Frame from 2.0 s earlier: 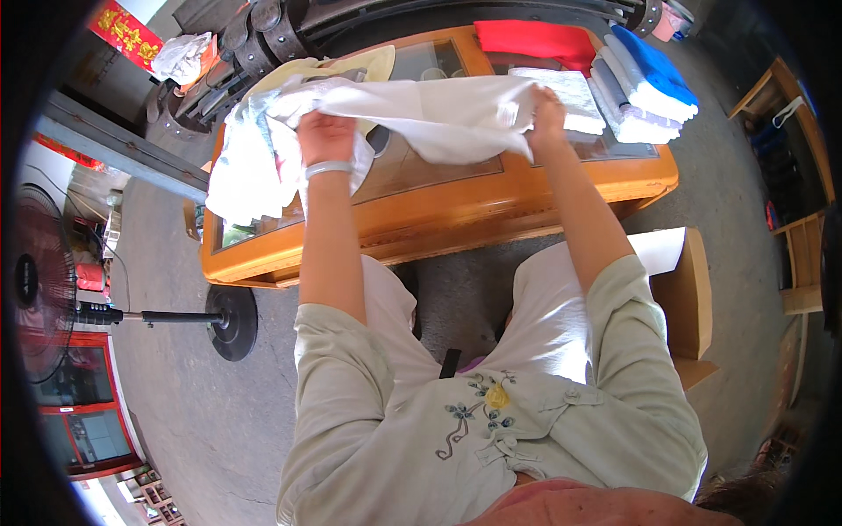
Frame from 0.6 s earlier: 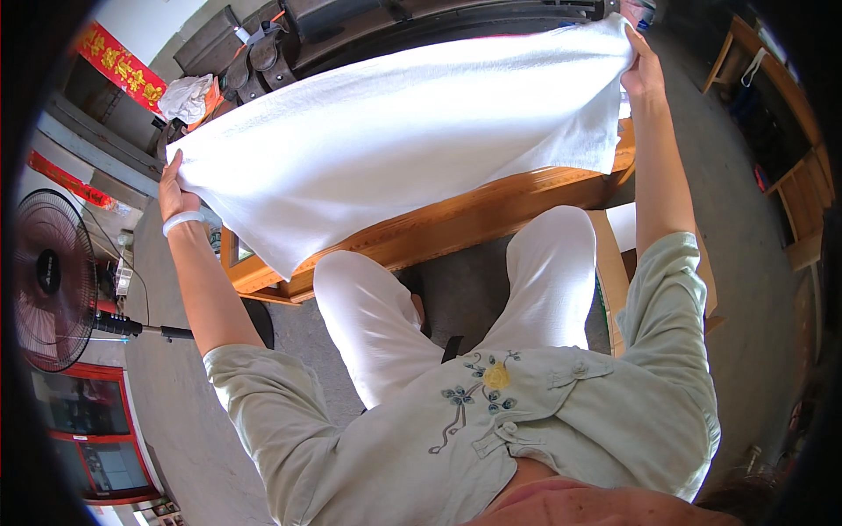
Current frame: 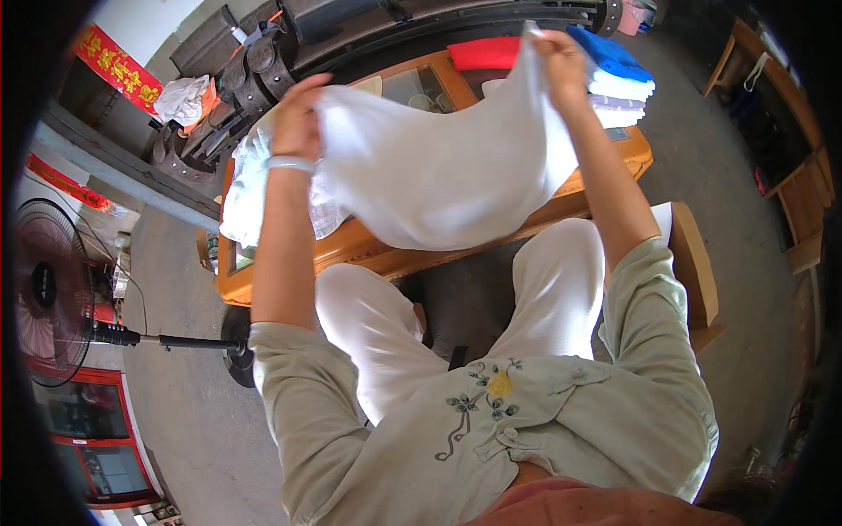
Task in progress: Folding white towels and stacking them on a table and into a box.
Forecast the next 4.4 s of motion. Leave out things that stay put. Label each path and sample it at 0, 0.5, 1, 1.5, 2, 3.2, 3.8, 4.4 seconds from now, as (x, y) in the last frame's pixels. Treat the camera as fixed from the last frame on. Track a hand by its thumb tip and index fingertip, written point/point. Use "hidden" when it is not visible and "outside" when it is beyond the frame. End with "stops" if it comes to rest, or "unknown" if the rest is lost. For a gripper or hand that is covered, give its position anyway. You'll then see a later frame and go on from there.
white towel: (441, 171) (462, 176) (467, 181) (464, 179) (475, 164) (442, 125) (445, 123) (428, 90)
left hand: (320, 94)/(324, 79) (410, 106)/(420, 93) (413, 117)/(426, 112) (428, 134)/(433, 130) (456, 147)/(452, 115) (306, 108)/(309, 95) (287, 105)/(288, 98) (313, 154)/(316, 144)
right hand: (535, 41)/(537, 39) (431, 105)/(422, 99) (440, 128)/(432, 112) (447, 114)/(445, 112) (494, 85)/(488, 86) (582, 49)/(574, 40) (551, 35)/(556, 35) (538, 85)/(531, 77)

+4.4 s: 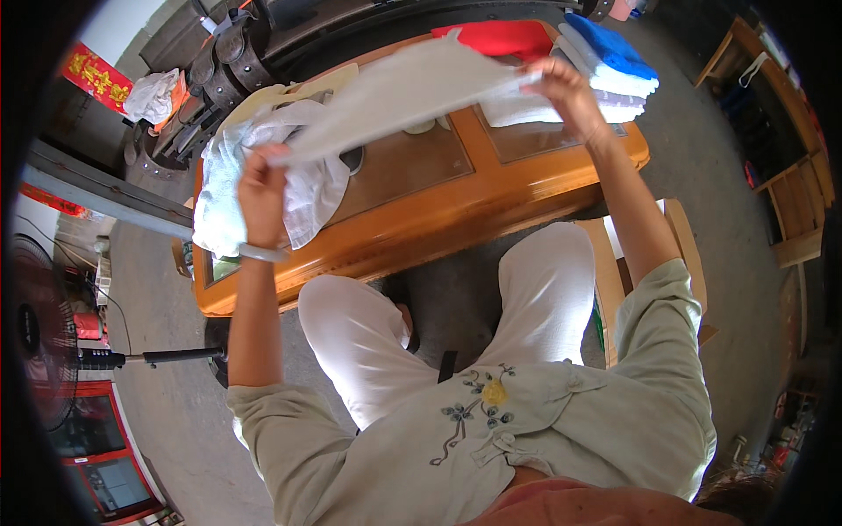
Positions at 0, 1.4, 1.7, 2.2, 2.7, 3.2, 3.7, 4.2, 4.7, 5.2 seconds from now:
white towel: (414, 89) (439, 158) (445, 155) (435, 157) (434, 157) (431, 160) (437, 159) (435, 159) (440, 158) (465, 156)
folded white towel: (518, 105) (518, 105) (517, 73) (509, 54) (619, 12) (617, 13) (614, 35) stops
left hand: (286, 164)/(289, 153) (406, 180)/(401, 152) (415, 185)/(411, 156) (411, 186)/(407, 158) (409, 186)/(405, 158) (407, 186)/(404, 158) (409, 185)/(405, 157) (408, 185)/(405, 157) (422, 181)/(418, 151) (424, 172)/(419, 144)
right hand: (537, 84)/(530, 75) (512, 118)/(516, 109) (533, 95)/(545, 94) (516, 62)/(523, 57) (659, 24)/(656, 16) (661, 23)/(658, 16) (636, 51)/(633, 54) (585, 88)/(583, 84) (519, 140)/(528, 136) (534, 132)/(543, 122)

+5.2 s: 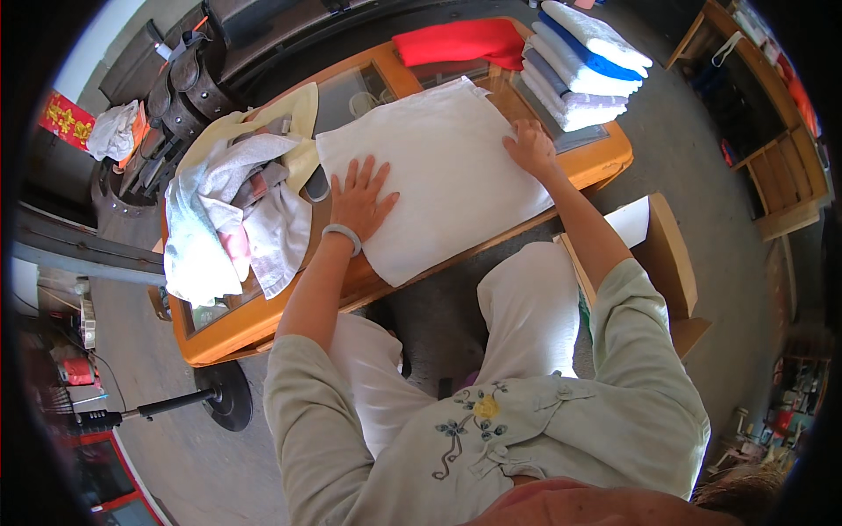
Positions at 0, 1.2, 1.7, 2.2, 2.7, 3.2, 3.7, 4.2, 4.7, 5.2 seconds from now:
left hand: (392, 198)/(383, 166) (384, 199)/(374, 167) (410, 174)/(401, 143) (356, 137)/(327, 125) (386, 146)/(364, 123) unknown
right hand: (506, 140)/(515, 127) (403, 156)/(396, 133) (432, 119)/(434, 94) (439, 110)/(449, 85) (445, 103)/(455, 79) (447, 121)/(447, 96) (445, 117)/(448, 91) (483, 164)/(478, 135) (488, 145)/(490, 121) (412, 197)/(406, 167)

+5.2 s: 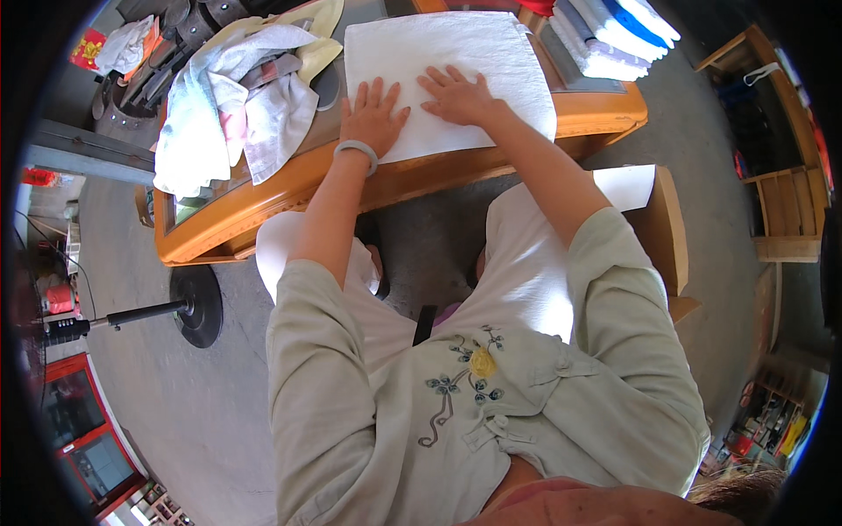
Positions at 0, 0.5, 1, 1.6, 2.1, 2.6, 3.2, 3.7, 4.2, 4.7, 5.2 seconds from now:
left hand: (405, 111)/(393, 84) (391, 114)/(375, 85) (382, 92)/(369, 82) (404, 119)/(391, 109) (370, 110)/(370, 106) (367, 107)/(359, 104) (411, 99)/(389, 72) (387, 36)/(359, 25) (384, 40)/(375, 24) (382, 39)/(370, 24) (383, 39)/(361, 25)

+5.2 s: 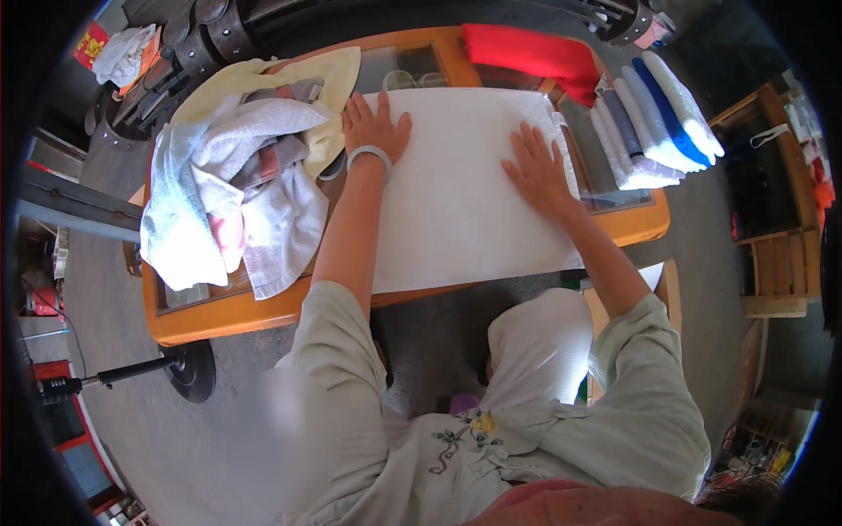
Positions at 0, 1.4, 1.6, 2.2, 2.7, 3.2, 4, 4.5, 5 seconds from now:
left hand: (404, 116)/(379, 92) (401, 168)/(346, 152) (429, 194)/(375, 171) (421, 205)/(380, 172) (398, 133)/(364, 111) (401, 109)/(376, 88) (395, 113)/(383, 90) (396, 112)/(375, 90) (397, 118)/(362, 96)
right hand: (508, 163)/(522, 132) (524, 194)/(528, 160) stops

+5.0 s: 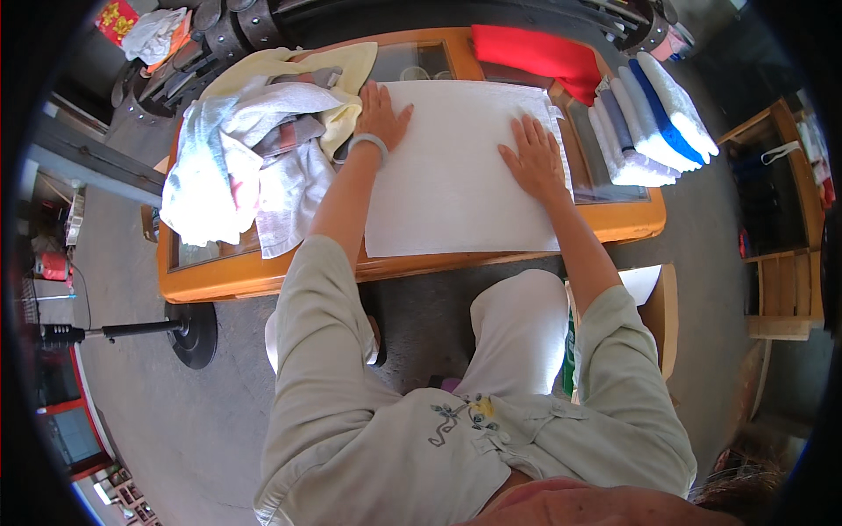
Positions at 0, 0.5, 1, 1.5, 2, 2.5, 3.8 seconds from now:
white towel: (463, 166) (481, 159) (473, 164) stops
right hand: (509, 150)/(524, 122) (507, 155)/(520, 127) (525, 189)/(535, 157) (526, 187)/(537, 157) (528, 192)/(538, 161) (527, 189)/(536, 159) (518, 165)/(531, 136)

